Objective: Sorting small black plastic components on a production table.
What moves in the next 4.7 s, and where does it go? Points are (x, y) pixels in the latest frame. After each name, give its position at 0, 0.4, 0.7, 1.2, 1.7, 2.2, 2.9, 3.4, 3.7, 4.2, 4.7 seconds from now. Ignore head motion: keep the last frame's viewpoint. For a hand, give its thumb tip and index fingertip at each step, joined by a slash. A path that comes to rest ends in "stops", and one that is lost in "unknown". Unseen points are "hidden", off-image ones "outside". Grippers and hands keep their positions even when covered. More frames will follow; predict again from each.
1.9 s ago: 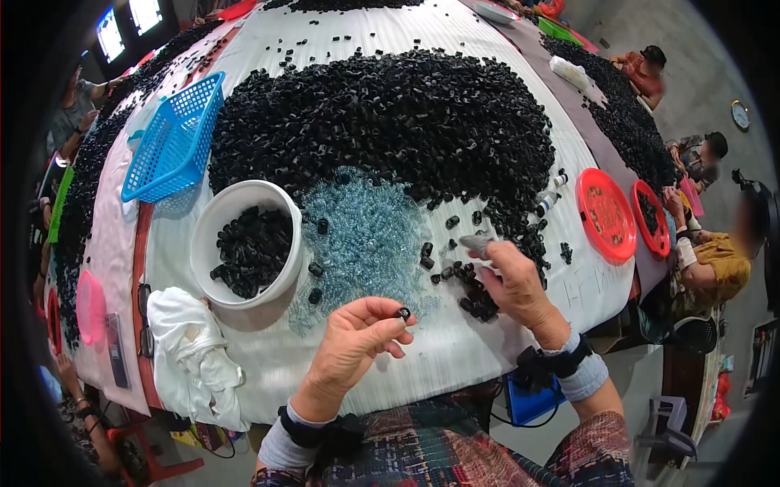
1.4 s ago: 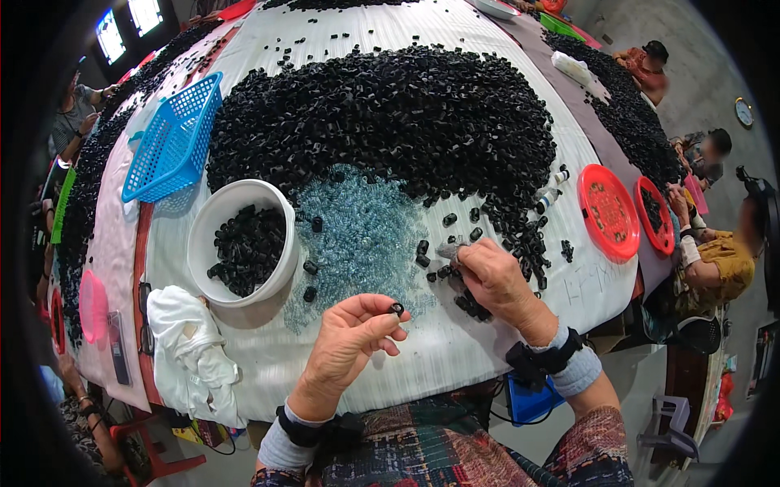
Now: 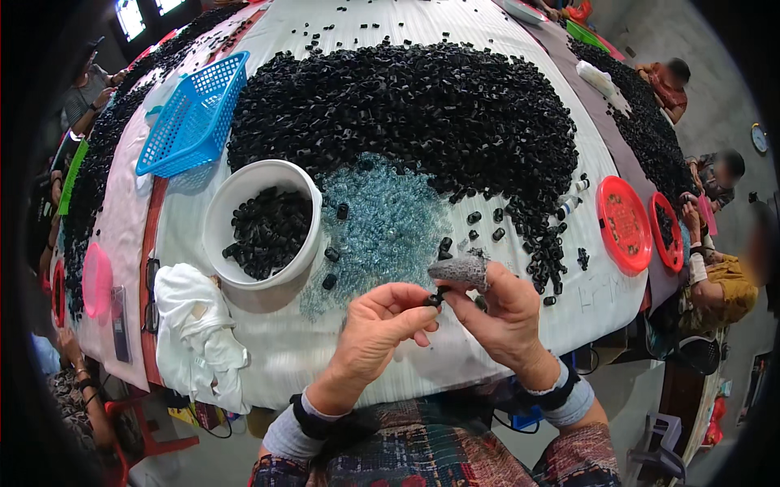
left hand: (424, 311)/(426, 295) (428, 320)/(428, 304) (426, 317)/(424, 304) (419, 310)/(421, 304) (412, 314)/(421, 310) (416, 311)/(424, 311) (425, 316)/(432, 314) (425, 317)/(427, 309) (427, 314)/(430, 306) (426, 312)/(428, 305) (422, 305)/(424, 302)
right hand: (450, 295)/(447, 267) (444, 305)/(442, 288) (439, 304)/(439, 290) (431, 305)/(433, 296) (411, 331)/(426, 307) (419, 325)/(436, 311) (437, 316)/(436, 308) (437, 310)/(432, 294) (436, 307)/(437, 293) (430, 308)/(426, 289) (430, 306)/(427, 289)

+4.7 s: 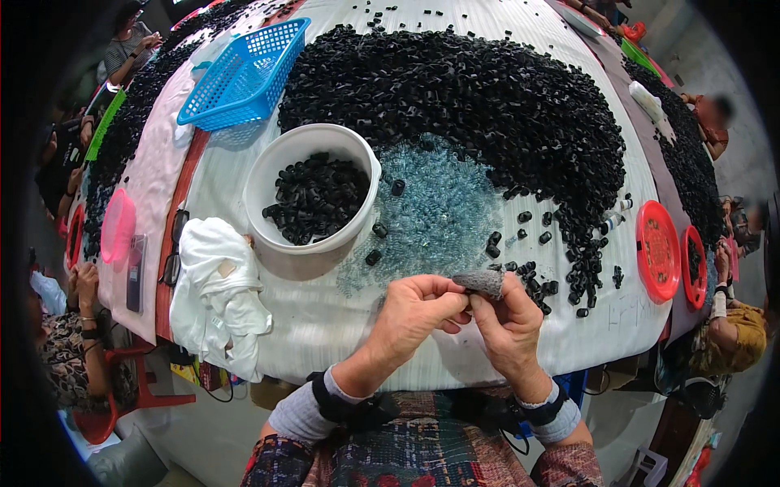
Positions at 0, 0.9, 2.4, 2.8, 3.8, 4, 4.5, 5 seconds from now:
small black plastic cap: (468, 295) (474, 304) (390, 228) hidden hidden hidden hidden hidden
left hand: (465, 295)/(466, 293) (465, 299)/(473, 302) (377, 234)/(390, 227) (276, 180)/(295, 182) (429, 280)/(432, 275) (434, 281)/(438, 277) (445, 287)/(448, 283) (458, 289)/(458, 291)
right hand: (473, 297)/(473, 280) (465, 311)/(485, 301) (527, 256)/(525, 229) (501, 256)/(500, 233) (518, 270)/(517, 246) (533, 247)/(528, 222) (505, 271)/(505, 243) (475, 288)/(478, 263)

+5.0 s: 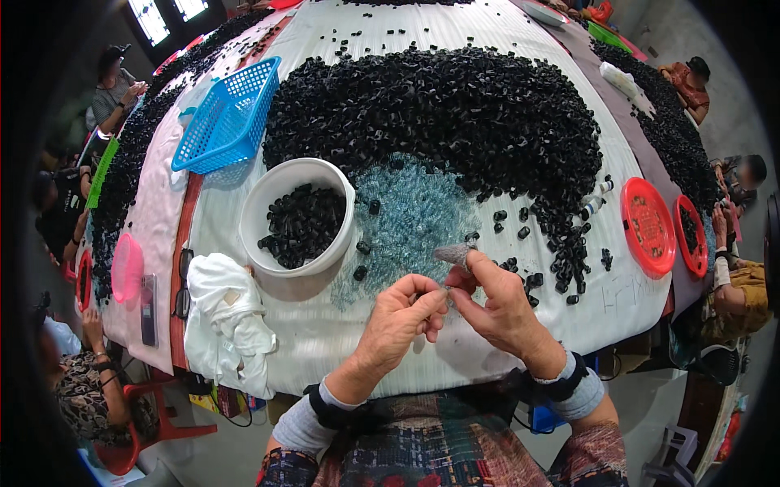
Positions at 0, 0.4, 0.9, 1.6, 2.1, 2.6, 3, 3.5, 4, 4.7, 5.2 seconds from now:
small black plastic cap: (429, 306) (431, 310) (423, 308) (429, 287) (437, 300) (438, 300) (441, 296) stops
left hand: (440, 292)/(442, 294) (435, 281)/(444, 290) (430, 275)/(433, 297) (438, 295)/(436, 279) (445, 309)/(433, 296) (442, 307)/(441, 293) (439, 307)/(439, 292) (440, 309)/(438, 294) (434, 306)/(436, 293) unknown
right hand: (457, 290)/(455, 265) (458, 290)/(456, 263) (458, 285)/(456, 269) (464, 289)/(465, 269) (459, 304)/(454, 287) (460, 304)/(456, 289) (458, 296)/(457, 280) (460, 300)/(457, 291) (471, 306)/(455, 278) (514, 260)/(521, 254) (513, 262)/(509, 248)

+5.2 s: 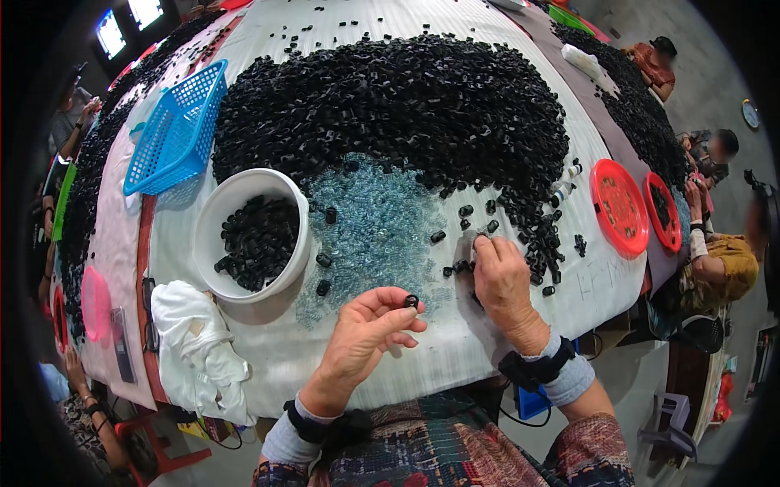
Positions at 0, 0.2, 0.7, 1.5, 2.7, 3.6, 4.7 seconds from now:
small black plastic cap: (411, 301) (416, 300) (426, 305) (426, 310) (431, 317) (425, 312) hidden
tiny black plastic insert: hidden hidden (440, 292) (429, 305) hidden hidden hidden
left hand: (406, 310)/(408, 296) (412, 311)/(412, 297) (424, 316)/(424, 303) (425, 318)/(423, 306) (421, 313)/(430, 314) (417, 319)/(427, 315) (263, 262)/(283, 247)
right hand: (483, 258)/(478, 245) (487, 256)/(480, 241) (448, 295)/(444, 264) (439, 304)/(434, 284) (424, 329)/(440, 313) (424, 325)/(440, 316) (472, 271)/(466, 255)

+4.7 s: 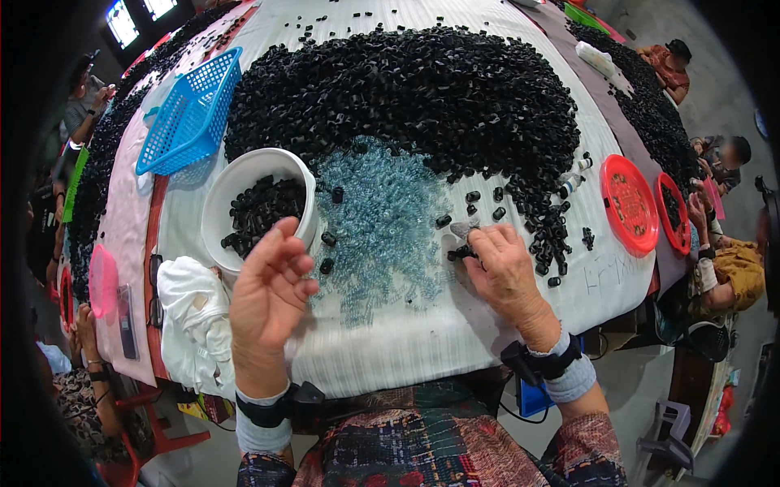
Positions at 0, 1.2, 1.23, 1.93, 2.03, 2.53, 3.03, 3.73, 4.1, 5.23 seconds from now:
small black plastic cap: hidden (449, 267) (445, 271) (414, 295) (408, 292) (406, 286) (422, 293) (429, 296) (427, 290) (420, 285)
left hand: (267, 236)/(287, 223) (415, 289)/(419, 278) (420, 291)/(422, 278) (401, 286)/(410, 287) (392, 283)/(403, 278) (398, 296)/(405, 278) (416, 298)/(423, 288) (426, 301)/(426, 292) (421, 297)/(424, 288) (414, 293)/(417, 279)
right hand: (477, 257)/(470, 240) (460, 272)/(462, 241) (456, 278)/(457, 243) (449, 284)/(445, 266) (476, 270)/(474, 250) (463, 281)/(458, 267) (451, 301)/(453, 282) (447, 301)/(449, 286) (460, 284)/(454, 265) (453, 275)/(454, 245)

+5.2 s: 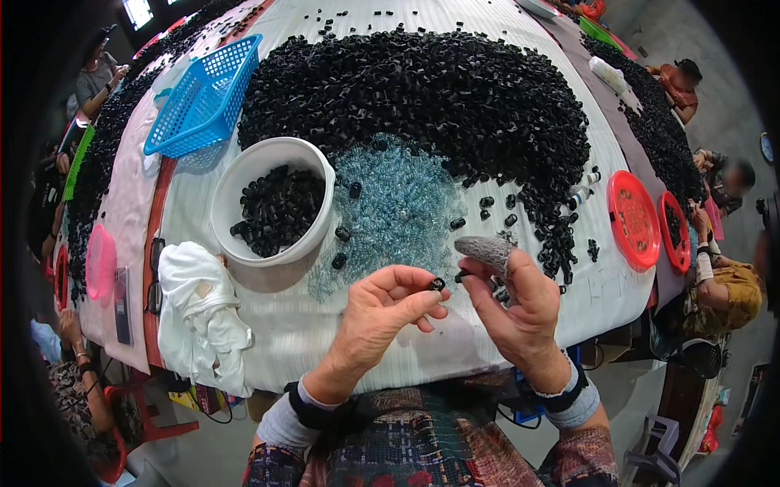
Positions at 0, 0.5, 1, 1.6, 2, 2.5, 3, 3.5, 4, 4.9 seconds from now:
small black plastic cap: (436, 285) (440, 282) (434, 272) (417, 274) (418, 279) (426, 285) (434, 289) (431, 284) (292, 208) hidden
left hand: (431, 293)/(432, 279) (440, 294)/(439, 275) (428, 275)/(434, 268) (403, 269)/(416, 267) (408, 274)/(420, 277) (417, 280)/(427, 284) (416, 284)/(426, 285) (417, 287)/(425, 285) (278, 212)/(293, 213) (341, 257)/(350, 254)
right hand: (470, 277)/(474, 248) (461, 277)/(460, 255) (446, 273)/(446, 260) (411, 294)/(426, 265) (409, 298)/(428, 276) (413, 298)/(433, 280) (424, 300)/(440, 284) (424, 297)/(441, 280) (516, 224)/(515, 209) (468, 232)/(455, 209)

